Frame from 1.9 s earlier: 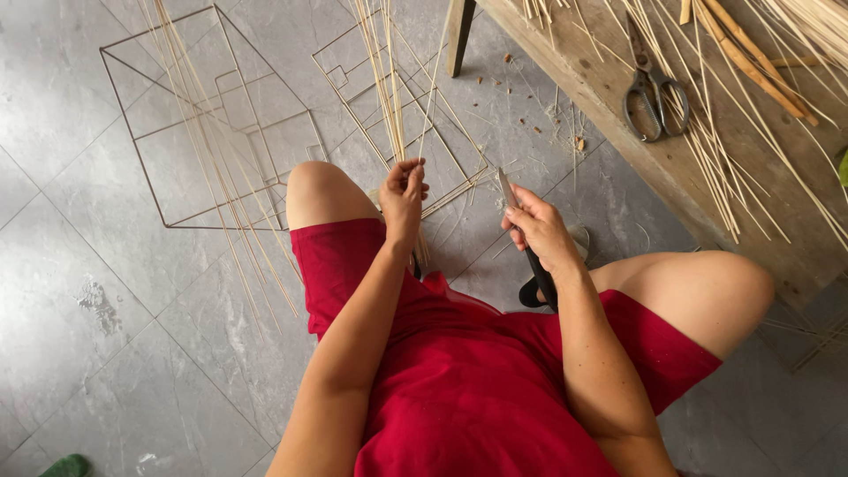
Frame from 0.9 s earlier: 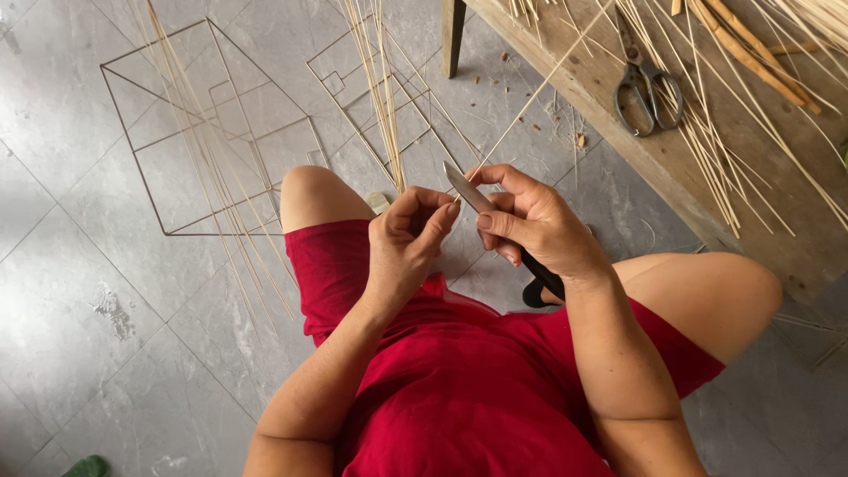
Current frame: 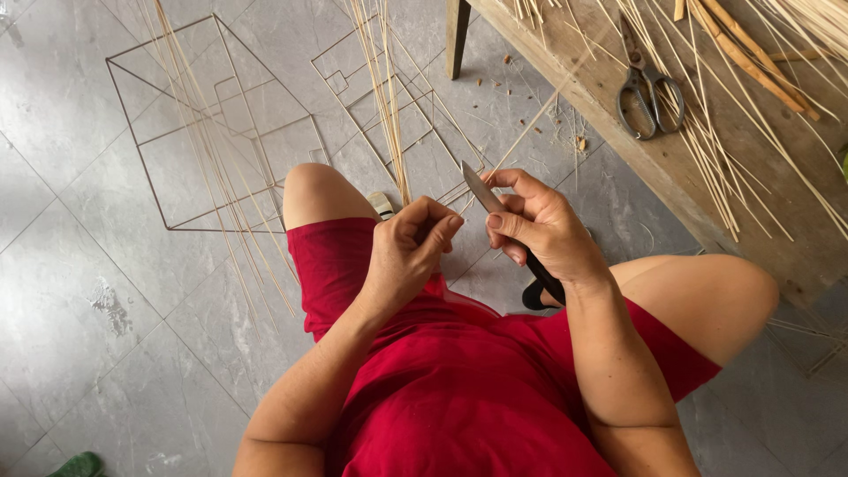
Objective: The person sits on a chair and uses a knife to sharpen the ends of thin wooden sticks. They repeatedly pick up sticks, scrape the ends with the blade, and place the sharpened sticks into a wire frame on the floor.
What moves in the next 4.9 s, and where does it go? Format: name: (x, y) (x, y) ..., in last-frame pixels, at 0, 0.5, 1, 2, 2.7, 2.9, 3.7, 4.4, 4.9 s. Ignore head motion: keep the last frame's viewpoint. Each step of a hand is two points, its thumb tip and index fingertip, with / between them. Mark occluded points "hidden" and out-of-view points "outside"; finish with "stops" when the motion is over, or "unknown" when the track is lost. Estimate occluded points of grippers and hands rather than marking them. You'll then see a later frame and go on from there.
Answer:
black-handled knife: (514, 233) (550, 215) (593, 196) (532, 234) (525, 231) (539, 224) (664, 190) (548, 219) (563, 212)
thin wooden stick: (523, 133) (547, 138) (555, 154) (483, 126) (561, 131) (565, 140) (526, 166) (432, 133) (527, 155)
left hand: (457, 220)/(454, 226) (436, 236)/(437, 239) (423, 245)/(422, 252) (420, 199)/(428, 199) (478, 209)/(476, 208) (472, 215)/(470, 216) (357, 243)/(360, 240) (445, 137)/(446, 135) (474, 202)/(478, 181)
right hand: (489, 215)/(480, 186) (530, 187)/(525, 161) (580, 164)/(577, 137) (513, 209)/(503, 159) (499, 212)/(492, 186) (518, 202)/(514, 177) (683, 138)/(688, 113) (534, 207)/(517, 152) (552, 181)/(536, 145)

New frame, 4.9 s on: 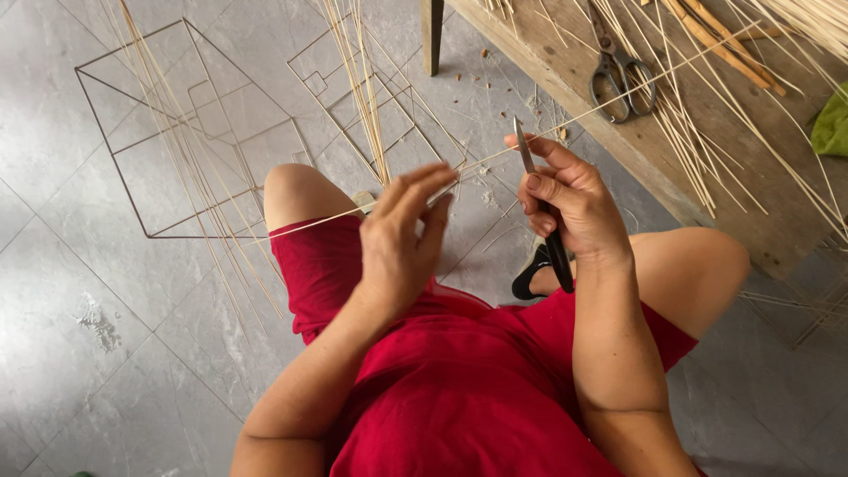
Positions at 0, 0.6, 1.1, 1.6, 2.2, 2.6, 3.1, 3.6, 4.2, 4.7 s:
black-handled knife: (542, 207) (511, 223) (548, 202) (517, 219) (564, 191) (590, 185) (636, 178) (520, 221) (552, 201) (598, 179)
thin wooden stick: (504, 152) (492, 172) (499, 176) (486, 177) (475, 193) (457, 204) (426, 200) (462, 169) (474, 192) (453, 208)
left hand: (452, 202)/(455, 181) (457, 211)/(459, 208) (430, 227)/(436, 223) (429, 225)/(430, 223) (405, 236)/(408, 229) (397, 238)/(397, 233) (365, 243)/(368, 236) (422, 214)/(428, 217) (422, 232)/(426, 234) (391, 250)/(396, 255)
right hand: (529, 177)/(512, 143) (489, 202)/(482, 176) (531, 172)/(526, 153) (493, 195)/(482, 175) (549, 161)/(544, 143) (580, 147)/(577, 126) (645, 127)/(646, 103) (499, 206)/(484, 168) (534, 175)/(524, 148) (593, 147)/(586, 119)

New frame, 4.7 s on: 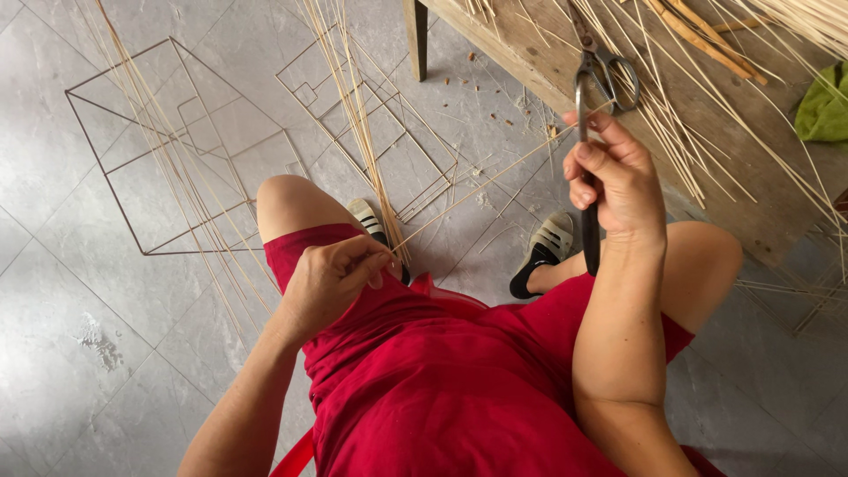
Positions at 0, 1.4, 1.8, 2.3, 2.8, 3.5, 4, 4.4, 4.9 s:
black-handled knife: (587, 176) (551, 200) (546, 202) (536, 201) (512, 202) (502, 195) (511, 201) (512, 217) (502, 227)
thin wooden stick: (444, 212) (204, 157) (205, 155) hidden hidden hidden hidden hidden hidden
thin wooden stick: hidden hidden hidden hidden hidden (383, 123) (376, 120) (391, 129) (491, 127)
left hand: (384, 257)/(390, 260) (201, 148)/(202, 149) (197, 154)/(195, 159) (196, 138)/(187, 138) (383, 158)/(384, 155) (381, 160)/(377, 160) (386, 163)/(379, 166) (396, 166)/(401, 162) (436, 204)/(438, 205)
right hand: (580, 145)/(572, 118) (536, 151)/(524, 135) (530, 154)/(519, 142) (521, 166)/(515, 132) (493, 173)/(482, 162) (481, 170)/(471, 162) (485, 170)/(475, 152) (484, 185)/(477, 144) (478, 215)/(464, 173)

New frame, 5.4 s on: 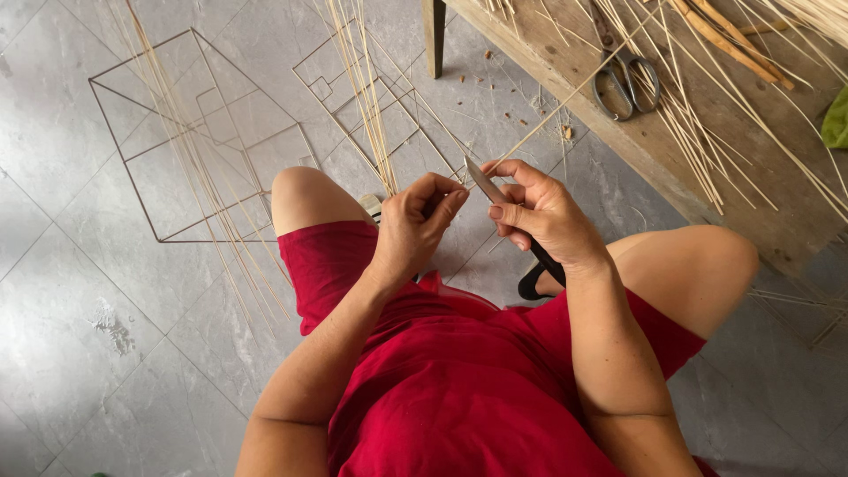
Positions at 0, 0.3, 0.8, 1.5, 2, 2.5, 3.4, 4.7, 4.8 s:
black-handled knife: (515, 223) (522, 215) (527, 218) (530, 217) (551, 205) (544, 205) (556, 202) (530, 216) (532, 211)
thin wooden stick: (543, 122) (548, 117) (547, 126) (549, 133) (543, 148) (544, 144) (502, 178) (422, 206) (423, 206)
left hand: (463, 196)/(459, 196) (455, 208)/(449, 208) (449, 213)/(447, 213) (444, 220)/(437, 220) (431, 227)/(429, 221) (424, 226)/(420, 230) (426, 227)/(419, 228) (383, 232)/(379, 228) (385, 236)/(381, 234)
right hand: (489, 210)/(480, 177) (500, 201)/(494, 169) (502, 201)/(496, 169) (505, 196)/(504, 173) (530, 180)/(529, 154) (521, 183)/(518, 161) (536, 172)/(536, 153) (507, 196)/(499, 145) (510, 189)/(503, 148)

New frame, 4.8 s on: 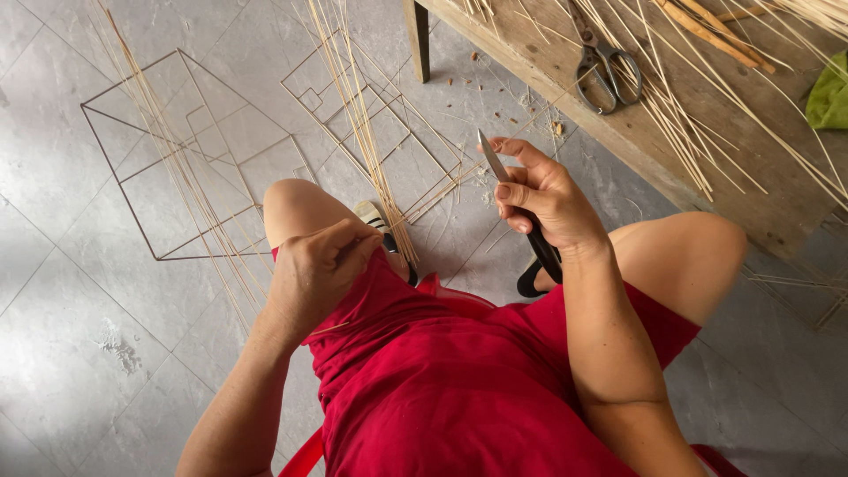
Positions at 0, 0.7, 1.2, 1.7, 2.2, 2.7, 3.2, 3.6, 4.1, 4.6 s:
black-handled knife: (521, 208) (600, 176) (558, 188) (545, 202) (571, 183) (584, 182) (509, 225) (513, 218) (503, 227) (515, 213)
thin wooden stick: (411, 209) (376, 226) (368, 197) (357, 208) (355, 208) (73, 96) (384, 185) (495, 157) (487, 169) (475, 180)
left hand: (375, 241)/(371, 239) (337, 243)/(336, 238) (353, 207)/(352, 206) (370, 210)/(367, 207) (369, 206)/(367, 206) (98, 111)/(122, 113) (401, 176)/(405, 173) (444, 212)/(452, 202) (447, 220)/(449, 218) (423, 234)/(426, 237)
right hand: (497, 188)/(488, 147) (605, 131)/(607, 103) (539, 167)/(534, 125) (520, 201)/(522, 123) (547, 165)/(547, 122) (584, 128)/(588, 97) (486, 217)/(470, 164) (492, 201)/(479, 162) (478, 219)/(466, 182) (490, 195)/(486, 169)

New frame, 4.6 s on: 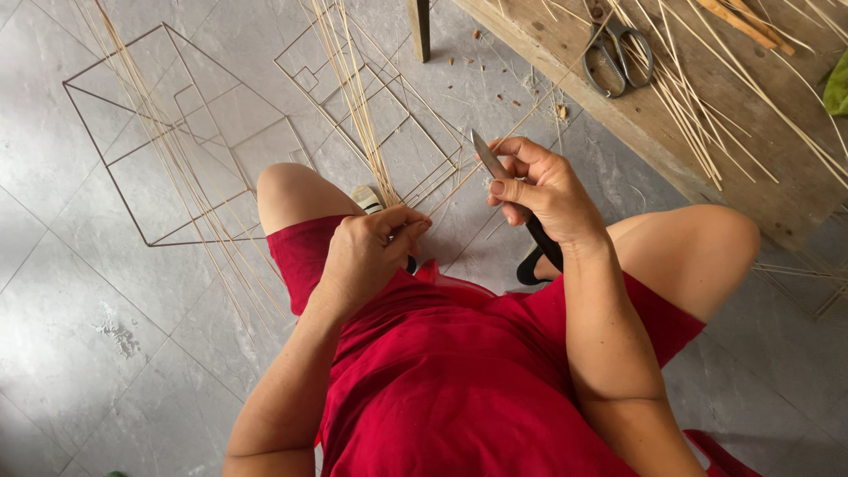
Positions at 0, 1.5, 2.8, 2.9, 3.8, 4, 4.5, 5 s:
black-handled knife: (517, 201) (605, 166) (508, 202) (509, 199) (536, 194) (530, 195) (506, 200) (497, 197)
thin wooden stick: (477, 167) (448, 196) (284, 79) (286, 78) (183, 159) (194, 157) hidden hidden
left hand: (423, 223)/(425, 226) (340, 264)/(348, 251) (313, 90)/(329, 79) (318, 93)/(334, 82) (165, 142)/(166, 144) (180, 145)/(177, 147) (231, 97)/(224, 91) (385, 148)/(375, 145)
right hand: (492, 183)/(488, 156) (598, 123)/(598, 100) (478, 187)/(493, 109) (481, 179)/(481, 119) (521, 147)/(516, 108) (516, 149)/(511, 110) (484, 161)/(477, 129) (471, 165)/(463, 139)

